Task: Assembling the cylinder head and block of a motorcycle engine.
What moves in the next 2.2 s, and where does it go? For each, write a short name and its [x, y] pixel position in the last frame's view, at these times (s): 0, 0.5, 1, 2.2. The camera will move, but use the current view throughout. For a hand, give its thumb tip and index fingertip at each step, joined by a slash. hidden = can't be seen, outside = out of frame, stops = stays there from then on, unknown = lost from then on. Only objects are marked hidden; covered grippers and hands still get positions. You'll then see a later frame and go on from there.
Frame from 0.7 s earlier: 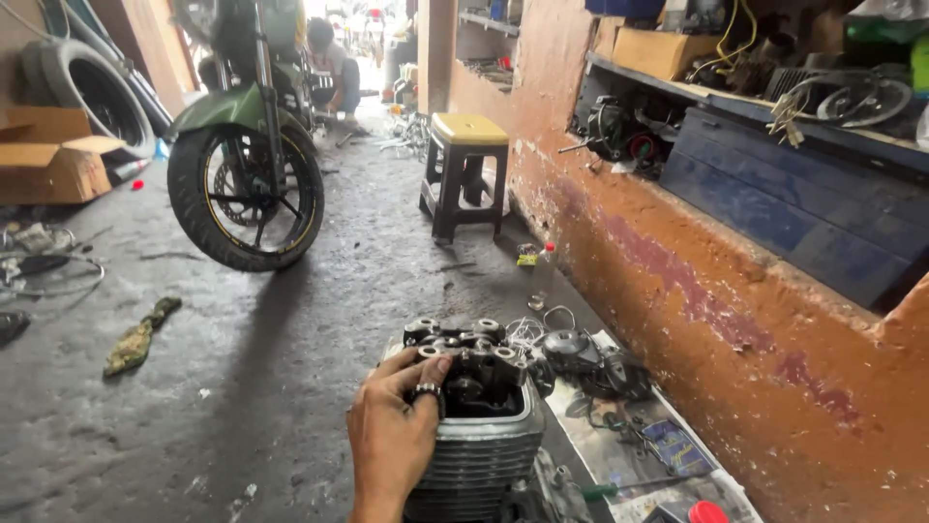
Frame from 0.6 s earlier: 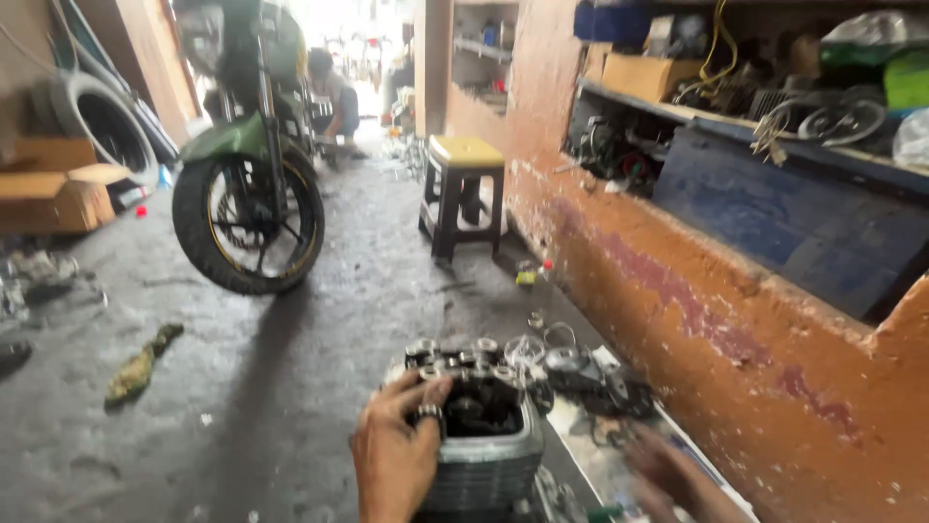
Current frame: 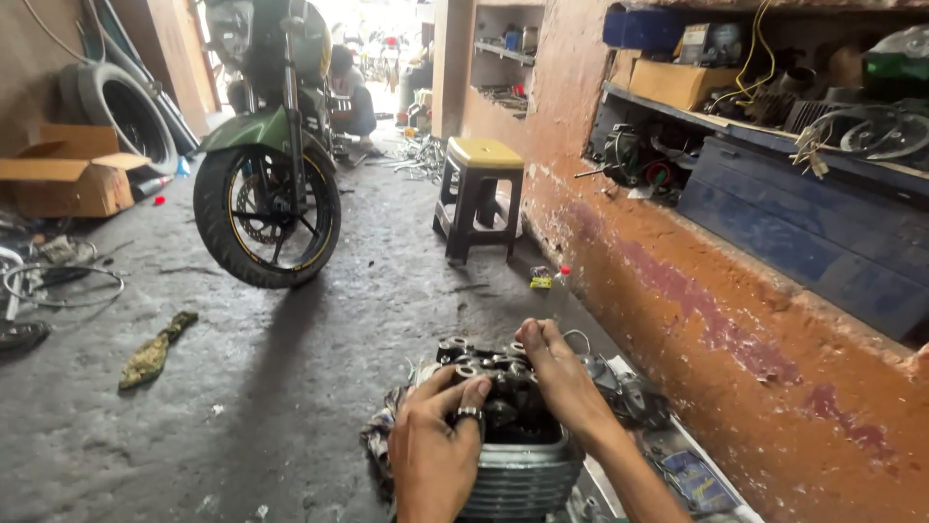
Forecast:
left hand: [480, 386]/[470, 373] [481, 384]/[481, 367] [483, 373]/[478, 367] [482, 402]/[470, 392]
right hand: [534, 321]/[519, 335] [510, 431]/[492, 385] [511, 425]/[489, 379] [479, 380]/[471, 342]

